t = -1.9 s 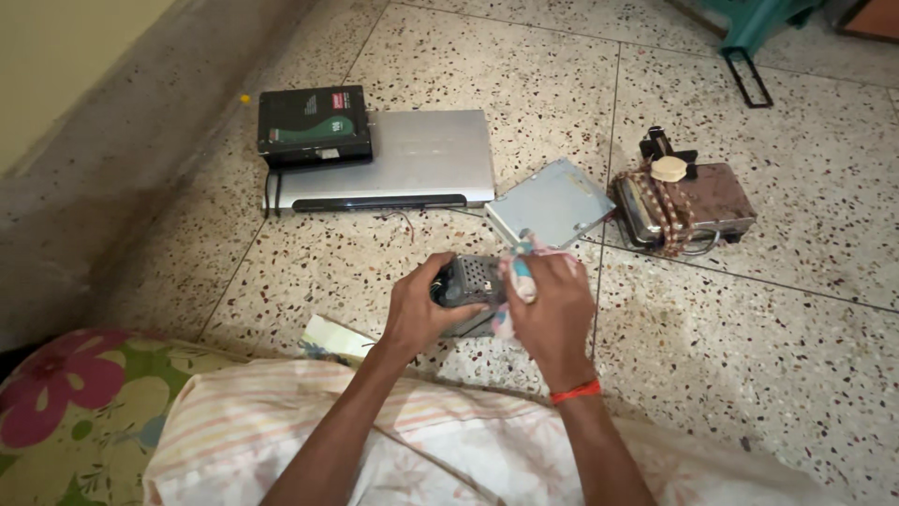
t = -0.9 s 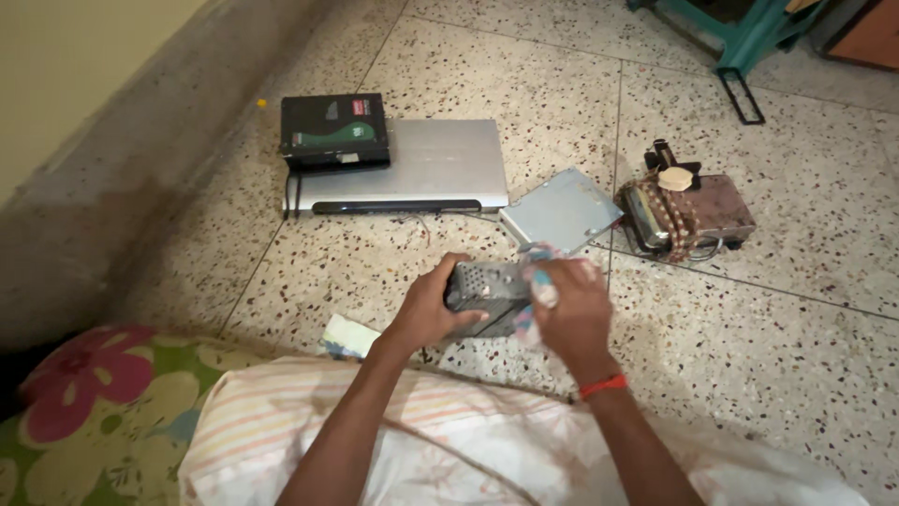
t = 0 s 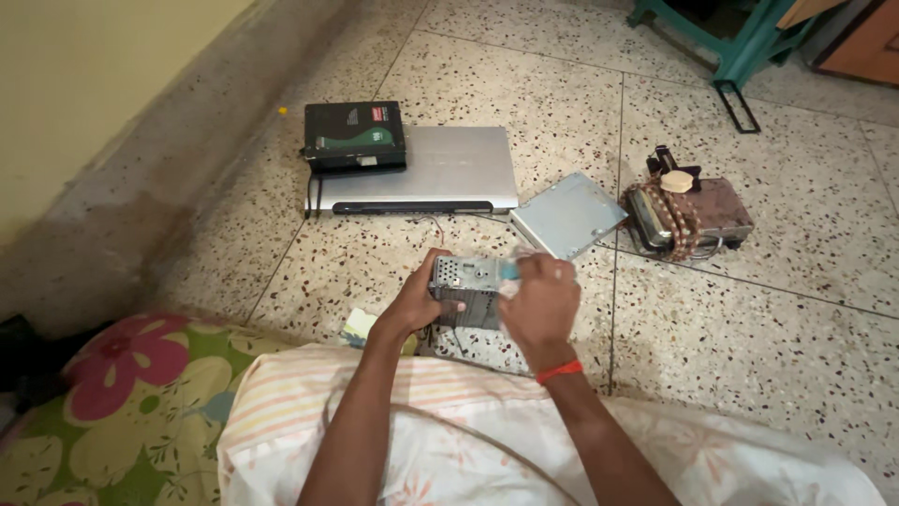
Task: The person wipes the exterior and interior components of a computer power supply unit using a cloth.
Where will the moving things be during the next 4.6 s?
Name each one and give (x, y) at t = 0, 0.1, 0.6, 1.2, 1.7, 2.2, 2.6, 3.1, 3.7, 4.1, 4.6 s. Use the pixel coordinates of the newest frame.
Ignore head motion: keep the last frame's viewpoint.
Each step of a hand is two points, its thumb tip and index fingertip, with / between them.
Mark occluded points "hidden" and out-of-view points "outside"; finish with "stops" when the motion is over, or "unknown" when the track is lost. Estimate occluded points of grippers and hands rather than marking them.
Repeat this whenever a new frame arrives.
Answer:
grey metal electronic unit with black front panel: (476, 288) (463, 290) (487, 284) (447, 264) (450, 279) (452, 288) (488, 283) (460, 269) (523, 271) (447, 279) (536, 265)
pink, blue and white patterned cloth: (511, 274) (495, 276) (545, 283) (524, 268) (536, 270) (544, 273) (539, 272) (480, 334) (449, 313) (477, 310) (467, 314)
left hand: (465, 310)/(454, 261) (464, 309)/(452, 261) (472, 301)/(444, 262) (454, 300)/(445, 264) (458, 302)/(445, 266) (465, 306)/(446, 272) (473, 304)/(444, 271) (439, 263)/(455, 268) (431, 262)/(447, 272) (462, 306)/(445, 275) (456, 293)/(445, 270)
right hand: (504, 298)/(517, 263) (479, 299)/(493, 263) (544, 280)/(561, 257) (446, 307)/(448, 271) (465, 284)/(480, 256) (467, 281)/(483, 255) (531, 292)/(547, 252) (483, 282)/(481, 291) (449, 305)/(444, 274) (467, 285)/(474, 263) (454, 301)/(455, 277)

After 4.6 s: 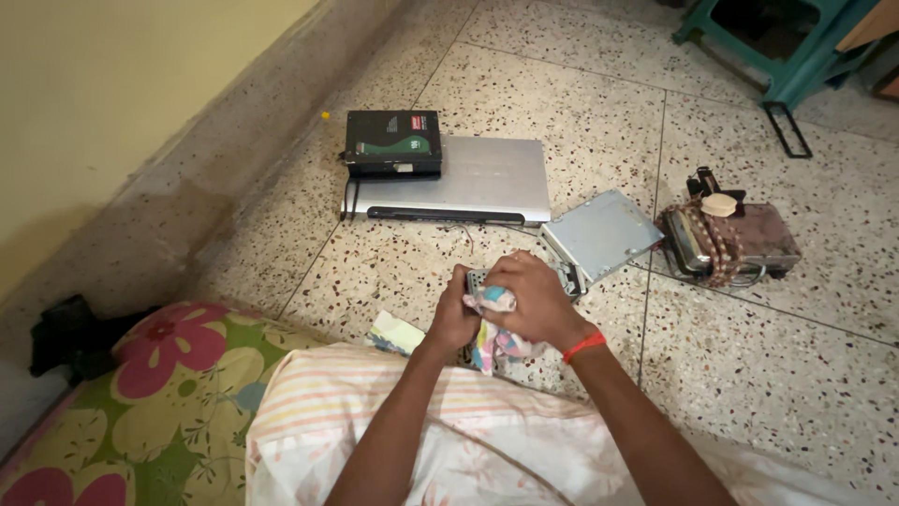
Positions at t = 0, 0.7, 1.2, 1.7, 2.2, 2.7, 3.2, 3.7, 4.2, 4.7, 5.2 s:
grey metal electronic unit with black front panel: (565, 282) (558, 289) (562, 285) (566, 285) (484, 288) (482, 283) (483, 284) (552, 275) (562, 277) (481, 282) (481, 280)
pink, blue and white patterned cloth: (494, 326) (481, 320) (493, 327) (504, 339) (508, 336) (504, 322) (502, 323) (481, 307) (487, 310) (516, 304) (515, 311)
left hand: (483, 304)/(473, 281) (493, 297)/(486, 271) (493, 315)/(492, 271) (478, 310)/(491, 271) (493, 312)/(494, 265) (495, 304)/(488, 269) (501, 305)/(494, 275) (483, 299)/(490, 267) (495, 301)/(492, 270) (497, 305)/(491, 263) (496, 303)/(492, 263)
right hand: (482, 312)/(484, 289) (469, 296)/(478, 279) (489, 311)/(484, 291) (496, 325)/(491, 302) (497, 326)/(494, 302) (495, 311)/(498, 290) (495, 312)/(498, 289) (464, 297)/(471, 273) (474, 292)/(485, 274) (506, 286)/(509, 270) (509, 300)/(506, 279)

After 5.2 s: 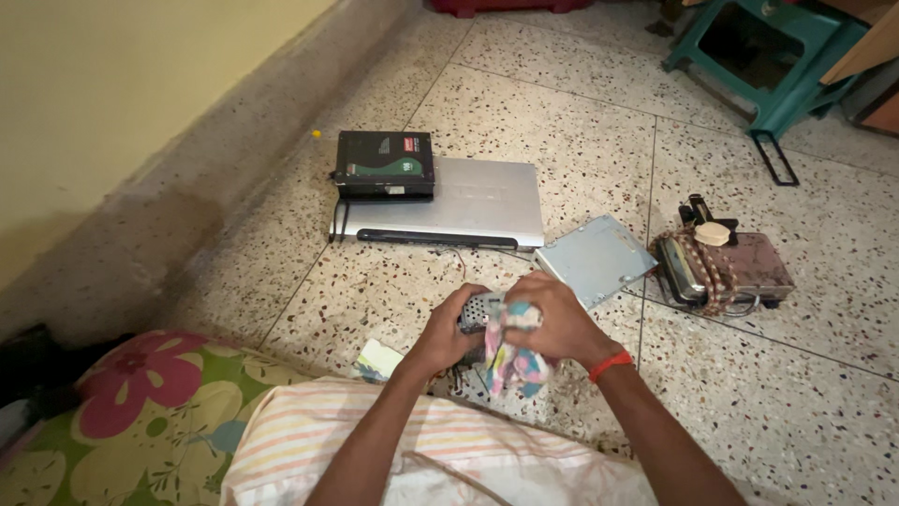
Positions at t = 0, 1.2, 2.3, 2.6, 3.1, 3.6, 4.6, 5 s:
left hand: (495, 339)/(490, 296) (497, 340)/(486, 296) (496, 342)/(486, 299) (496, 342)/(488, 297) (491, 341)/(487, 296) (486, 340)/(487, 292) (484, 343)/(488, 294) (477, 342)/(485, 299)
right hand: (508, 338)/(505, 314) (511, 310)/(527, 292) (512, 348)/(509, 318) (513, 318)/(523, 294) (508, 329)/(514, 306) (508, 318)/(511, 293) (510, 347)/(496, 298) (501, 353)/(490, 320)

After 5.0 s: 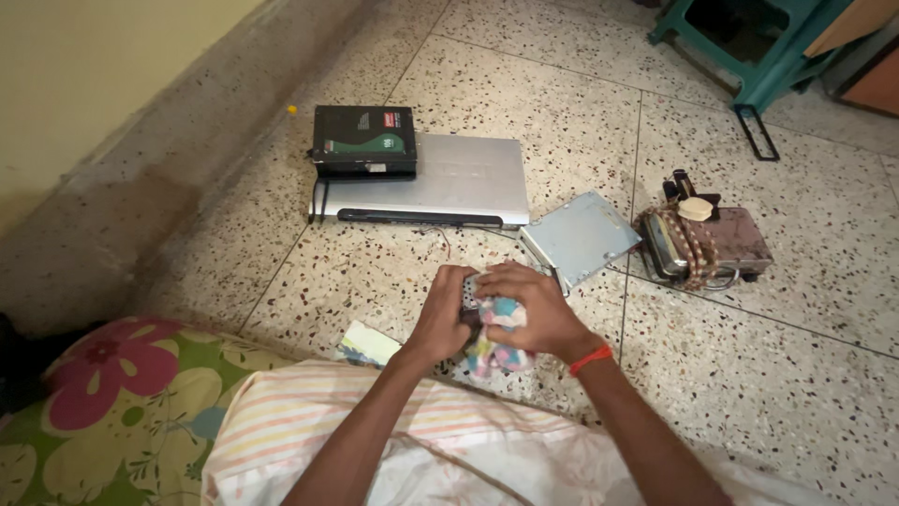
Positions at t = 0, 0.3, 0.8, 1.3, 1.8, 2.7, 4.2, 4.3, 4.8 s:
pink, blue and white patterned cloth: (500, 337) (490, 317) (498, 320) (510, 320) (515, 329) (494, 326) (505, 314) (497, 317) (504, 314)
left hand: (465, 319)/(473, 276) (464, 316)/(473, 270) (469, 312)/(476, 268) (479, 316)/(477, 271) (477, 315)/(479, 271) (466, 313)/(477, 270) (484, 311)/(479, 269) (480, 313)/(478, 269) (491, 311)/(477, 272)
right hand: (490, 329)/(478, 296) (480, 290)/(491, 268) (489, 293)/(499, 269) (502, 294)/(511, 276) (508, 299)/(513, 273) (486, 314)/(489, 286) (500, 283)/(512, 263) (489, 294)/(501, 271) (494, 278)/(512, 267)

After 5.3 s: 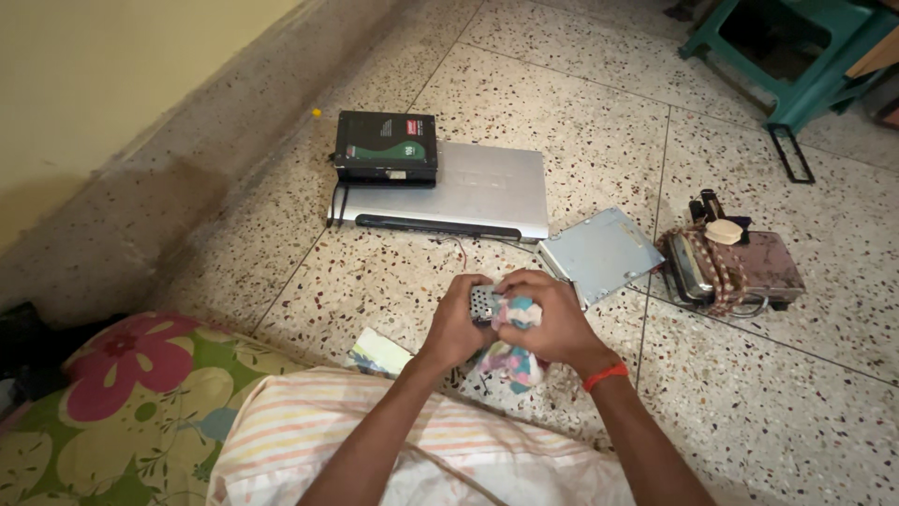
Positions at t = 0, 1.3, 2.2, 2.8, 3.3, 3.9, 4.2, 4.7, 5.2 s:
grey metal electronic unit with black front panel: (483, 305) (492, 311) (496, 309) (488, 311) (481, 305) (557, 301) (479, 302) (505, 310) (504, 310)
pink, blue and white patterned cloth: (513, 344) (530, 359) (524, 352) (519, 344) (501, 352) (493, 349) (497, 346) (534, 346) (534, 340)
left hand: (500, 330)/(484, 281) (504, 330)/(485, 288) (504, 333)/(484, 290) (500, 333)/(483, 290) (492, 335)/(482, 292) (482, 322)/(485, 283) (493, 321)/(482, 286) (503, 334)/(484, 290) (502, 335)/(485, 291)
right hand: (504, 329)/(502, 303) (521, 333)/(515, 303) (518, 341)/(522, 319) (509, 315)/(512, 299) (494, 332)/(494, 307) (480, 334)/(487, 305) (491, 314)/(505, 290) (535, 309)/(556, 289) (534, 299)/(554, 288)

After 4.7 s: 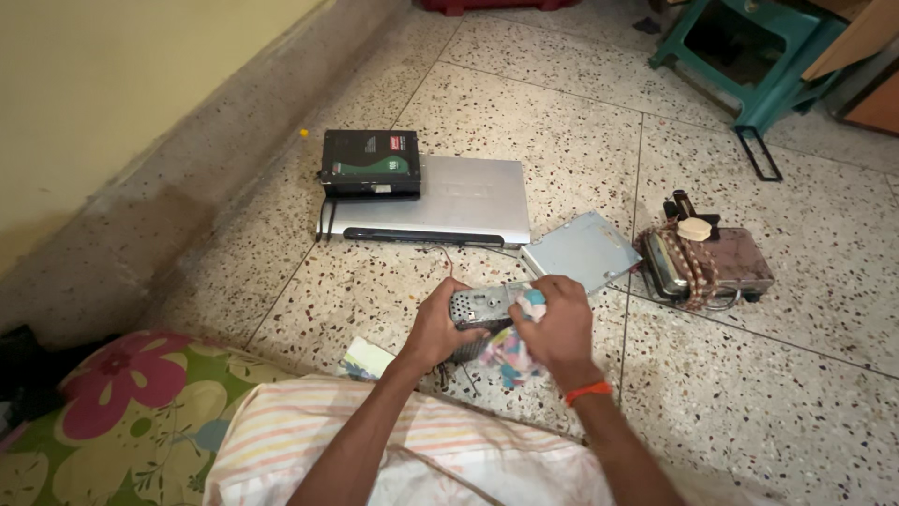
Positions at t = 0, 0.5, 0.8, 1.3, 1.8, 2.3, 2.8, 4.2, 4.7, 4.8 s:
grey metal electronic unit with black front panel: (487, 312) (486, 312) (495, 309) (470, 316) (497, 316) (483, 322) (483, 327) (535, 327) (546, 328) (545, 328)
pink, blue and white patterned cloth: (515, 344) (515, 339) (516, 341) (530, 376) (530, 362) (531, 354) (512, 354) (453, 354) (476, 361) (471, 357)
left hand: (487, 336)/(466, 294) (486, 336)/(467, 295) (483, 335)/(474, 282) (488, 316)/(496, 285) (505, 337)/(484, 287) (468, 345)/(439, 300) (483, 346)/(462, 314) (445, 304)/(466, 308) stops
right hand: (515, 309)/(533, 289) (513, 300)/(532, 289) (515, 294)/(539, 279) (543, 358)/(551, 337) (546, 348)/(555, 329) (542, 333)/(551, 315) (505, 306)/(522, 293) (433, 317)/(453, 296) (459, 340)/(461, 317) (455, 339)/(463, 312)

